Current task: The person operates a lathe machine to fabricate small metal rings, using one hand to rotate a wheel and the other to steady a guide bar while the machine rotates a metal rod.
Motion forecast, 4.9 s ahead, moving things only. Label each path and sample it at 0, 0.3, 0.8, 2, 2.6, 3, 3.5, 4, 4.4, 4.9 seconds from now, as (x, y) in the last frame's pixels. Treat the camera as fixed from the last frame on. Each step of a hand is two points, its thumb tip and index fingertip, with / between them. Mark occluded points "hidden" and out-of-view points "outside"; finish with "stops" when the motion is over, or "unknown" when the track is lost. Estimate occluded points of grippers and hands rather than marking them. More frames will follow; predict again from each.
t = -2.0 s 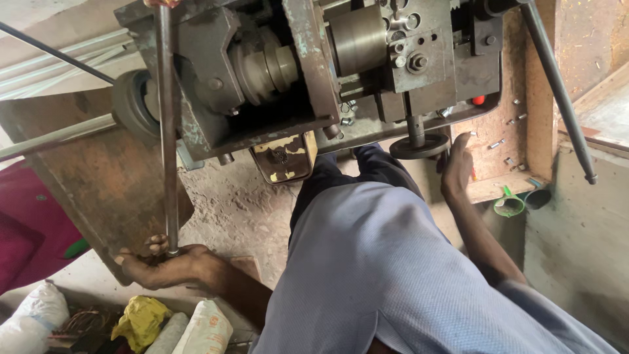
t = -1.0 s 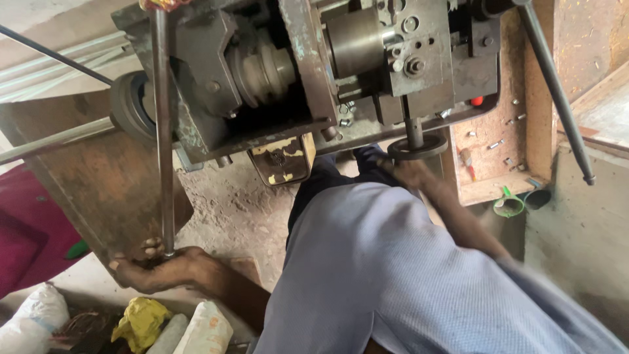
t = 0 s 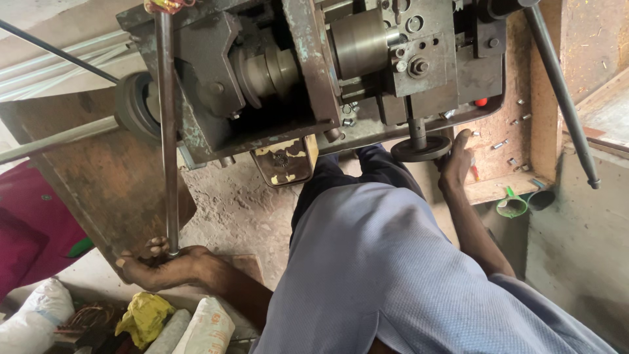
left hand: (124, 265)/(126, 251) (121, 267)/(124, 251) (124, 263)/(126, 249) (122, 265)/(125, 252) (122, 266)/(124, 252) (121, 257)/(128, 247) (138, 262)/(141, 245) (119, 261)/(128, 249) stops
right hand: (470, 132)/(438, 151) (468, 132)/(439, 154) (437, 160)/(434, 165) (445, 144)/(431, 154) (467, 131)/(436, 149) (389, 155)/(390, 154) (402, 152)/(400, 149) (430, 156)/(427, 152) (458, 140)/(434, 144) (471, 131)/(443, 154)

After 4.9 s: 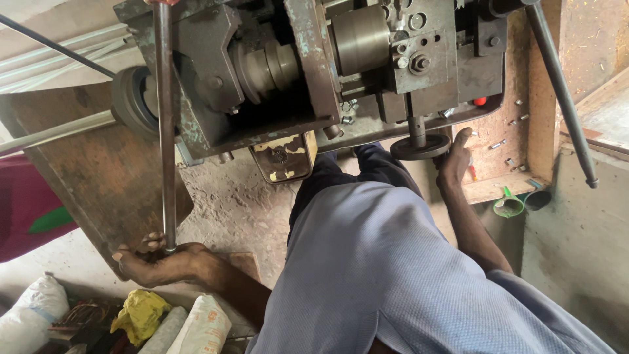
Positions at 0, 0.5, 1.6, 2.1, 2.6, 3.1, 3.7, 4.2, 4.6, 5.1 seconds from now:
right hand: (472, 130)/(444, 153) (399, 150)/(400, 151) (400, 161)/(399, 153) (467, 133)/(435, 147) (468, 129)/(439, 155) (430, 157)/(428, 160) (383, 167)/(391, 159) (413, 163)/(408, 170) (469, 133)/(437, 152) (469, 133)/(441, 156)

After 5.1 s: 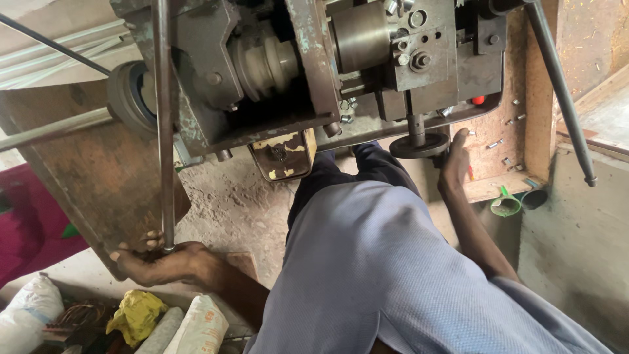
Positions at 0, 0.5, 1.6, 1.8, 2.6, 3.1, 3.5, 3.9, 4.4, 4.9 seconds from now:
left hand: (118, 260)/(125, 242) (117, 258)/(136, 247) (121, 253)/(131, 239) (120, 253)/(133, 242) (128, 251)/(134, 239) (123, 260)/(131, 241) stops
right hand: (469, 130)/(440, 153) (440, 158)/(435, 167) (428, 151)/(416, 161) (467, 133)/(436, 147) (424, 152)/(421, 160) (401, 169)/(406, 179) (400, 162)/(401, 163) (408, 156)/(405, 155) (471, 131)/(438, 149) (468, 130)/(440, 159)

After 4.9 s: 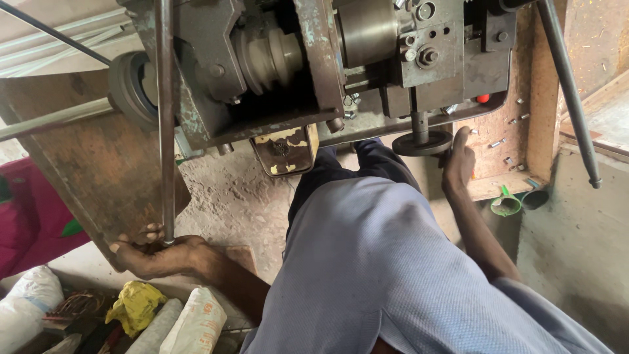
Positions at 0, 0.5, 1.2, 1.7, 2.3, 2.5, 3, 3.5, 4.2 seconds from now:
left hand: (118, 249)/(123, 235) (119, 247)/(127, 236) (114, 252)/(127, 235) (116, 249)/(127, 232) (117, 249)/(129, 235) (118, 248)/(136, 239) (125, 246)/(130, 230) (116, 251)/(130, 235) (118, 253)/(135, 237)
right hand: (470, 128)/(441, 156) (440, 158)/(433, 165) (431, 159)/(428, 152) (460, 136)/(443, 145) (472, 131)/(440, 145) (473, 132)/(445, 156) (431, 163)/(426, 170) (402, 157)/(402, 153) (402, 166)/(401, 174)

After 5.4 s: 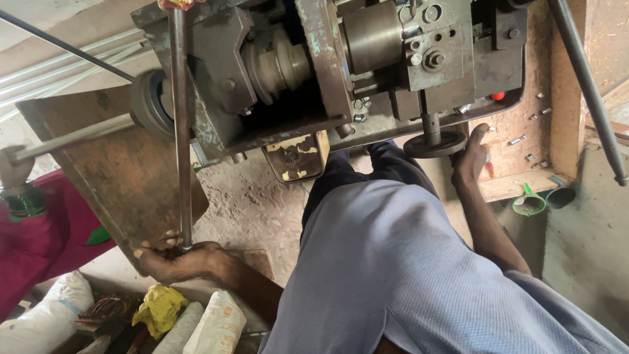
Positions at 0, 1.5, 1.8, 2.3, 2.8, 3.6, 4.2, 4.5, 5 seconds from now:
left hand: (140, 256)/(149, 241) (138, 258)/(151, 244) (136, 257)/(154, 244) (138, 257)/(157, 243) (140, 258)/(155, 241) (149, 256)/(166, 244) (136, 256)/(148, 244) stops
right hand: (487, 126)/(460, 148) (447, 153)/(437, 155) (423, 155)/(421, 164) (489, 128)/(454, 150) (456, 142)/(444, 157) (429, 150)/(420, 144) (413, 164)/(415, 162) (483, 130)/(452, 140) (487, 127)/(448, 145)

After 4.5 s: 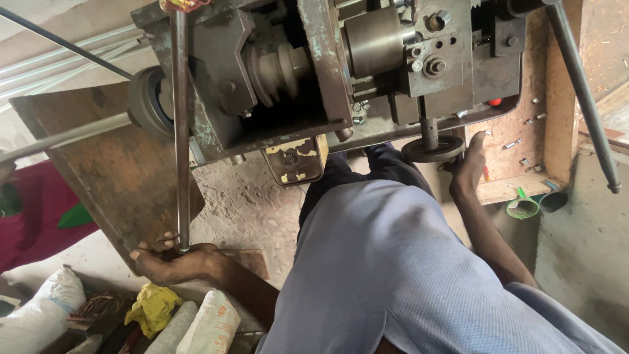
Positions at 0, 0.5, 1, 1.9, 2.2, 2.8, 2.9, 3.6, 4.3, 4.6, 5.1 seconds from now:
right hand: (482, 134)/(450, 143) (485, 131)/(446, 148) (428, 149)/(425, 156) (444, 161)/(437, 158) (420, 166)/(413, 168) (486, 133)/(457, 153) (487, 132)/(457, 153) (452, 163)/(446, 171) (430, 164)/(427, 159) (409, 164)/(409, 160) (481, 132)/(451, 145)

